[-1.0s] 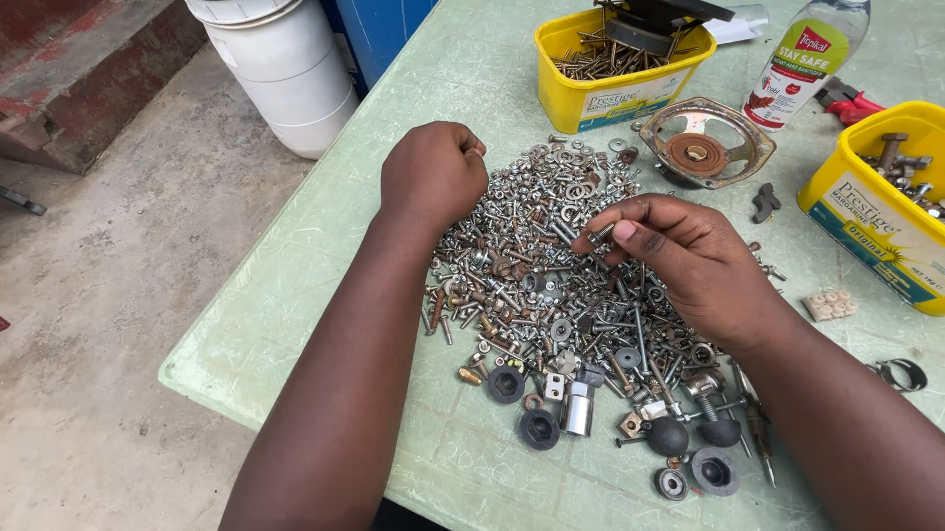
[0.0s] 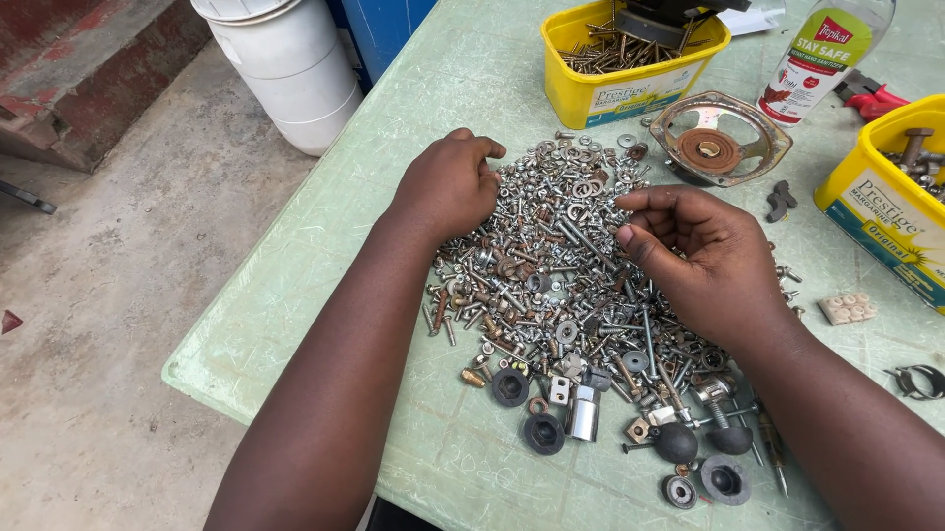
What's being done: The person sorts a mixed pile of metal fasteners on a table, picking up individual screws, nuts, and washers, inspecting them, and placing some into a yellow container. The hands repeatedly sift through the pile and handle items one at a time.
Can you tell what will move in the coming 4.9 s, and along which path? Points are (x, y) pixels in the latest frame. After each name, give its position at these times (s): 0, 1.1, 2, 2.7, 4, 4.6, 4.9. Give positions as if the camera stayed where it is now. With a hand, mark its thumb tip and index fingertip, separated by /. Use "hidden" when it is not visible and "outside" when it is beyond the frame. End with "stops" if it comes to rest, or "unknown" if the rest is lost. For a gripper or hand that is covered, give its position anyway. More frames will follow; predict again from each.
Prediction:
short steel bolt: (623, 220) (677, 205) hidden hidden hidden (618, 184) (609, 180)
left hand: (493, 174)/(503, 155) (507, 184)/(518, 185) (507, 171)/(497, 188) (506, 168)/(522, 172) (533, 180)/(543, 166) (579, 195)/(596, 176) (587, 193)/(601, 173)
right hand: (623, 233)/(620, 201) (682, 224)/(681, 191) (604, 230)/(594, 220) (532, 312)/(517, 292) (591, 273)/(566, 291) (631, 190)/(623, 155) (623, 184)/(619, 155)

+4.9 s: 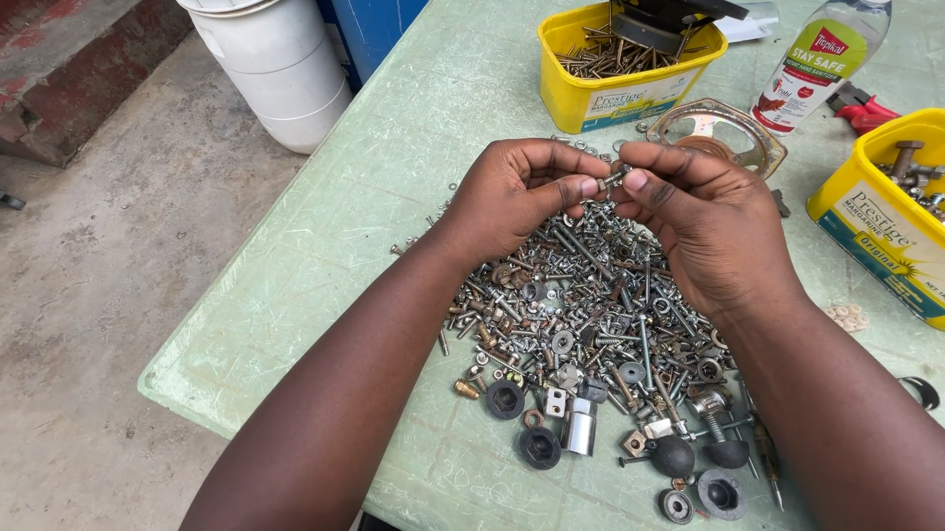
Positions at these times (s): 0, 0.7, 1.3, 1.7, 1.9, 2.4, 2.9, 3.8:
short steel bolt: (616, 177) (622, 166) (632, 152) (628, 157) (626, 159) (641, 172) stops
small tarnished nut: (601, 184) (610, 170) (612, 153) (611, 155) (610, 159) (628, 173) stops
left hand: (594, 189)/(608, 169) (605, 180)/(615, 162) (604, 172)/(620, 141) (607, 177)/(618, 142) (607, 176)/(615, 145) (625, 187)/(631, 158) stops
right hand: (631, 181)/(626, 151) (631, 173)/(639, 148) (642, 156)/(653, 138) (636, 156)/(641, 149) (637, 156)/(639, 152) (663, 134)/(641, 198) (663, 143)/(644, 217) (667, 152)/(634, 208)

